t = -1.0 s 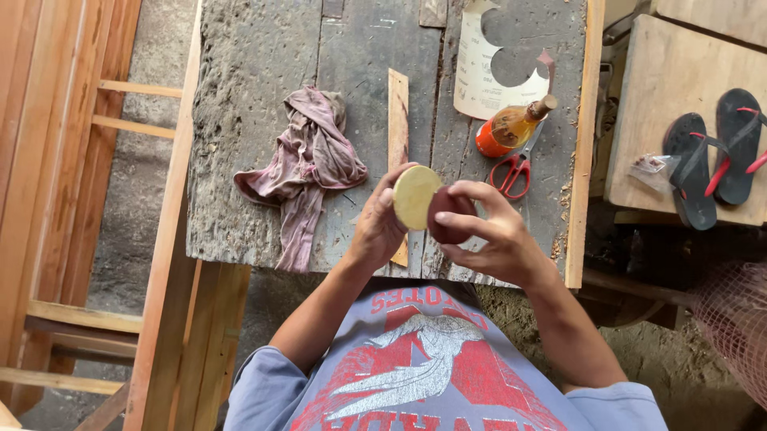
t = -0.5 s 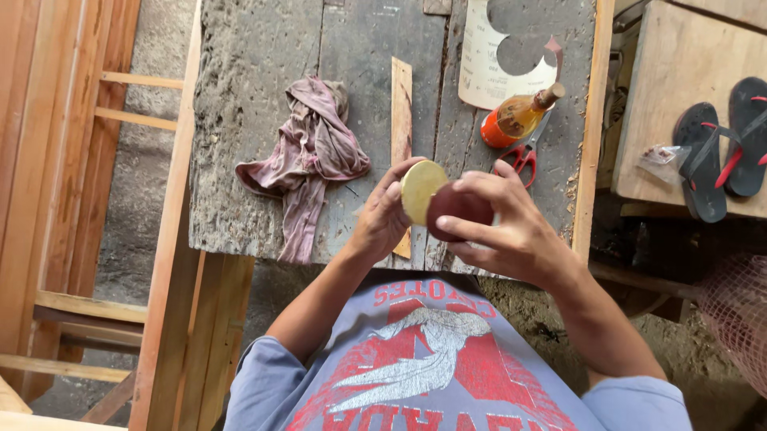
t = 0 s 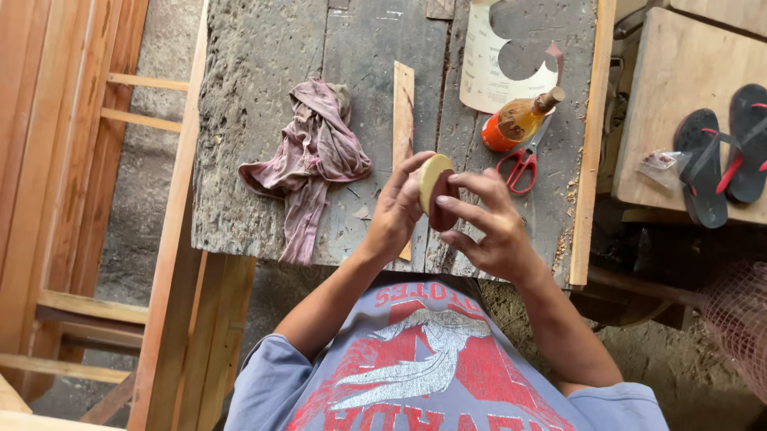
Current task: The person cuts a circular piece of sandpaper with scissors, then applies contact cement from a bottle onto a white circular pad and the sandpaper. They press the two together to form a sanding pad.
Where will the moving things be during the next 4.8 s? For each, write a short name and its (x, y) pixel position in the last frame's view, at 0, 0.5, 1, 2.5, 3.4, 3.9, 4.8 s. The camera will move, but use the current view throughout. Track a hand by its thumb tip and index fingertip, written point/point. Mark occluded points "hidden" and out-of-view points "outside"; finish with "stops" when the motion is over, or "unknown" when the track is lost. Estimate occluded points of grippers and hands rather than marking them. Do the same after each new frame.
pale yellow circular pad: (434, 182) (436, 194) (435, 196) (437, 195) (441, 189) (461, 187) (444, 172)
round sandpaper disc: (443, 201) (445, 201) (444, 206) (445, 217) (473, 214) (533, 216) (479, 210)
left hand: (410, 185)/(427, 156) (423, 203)/(435, 166) (423, 211)/(433, 171) (417, 196)/(428, 174) (429, 193)/(436, 160) (449, 201)/(454, 160) (436, 144)/(444, 170)
right hand: (450, 233)/(449, 205) (448, 216)/(445, 193) (447, 215)/(450, 190) (442, 236)/(453, 213) (461, 247)/(475, 212) (582, 229)/(533, 196) (528, 236)/(546, 220)

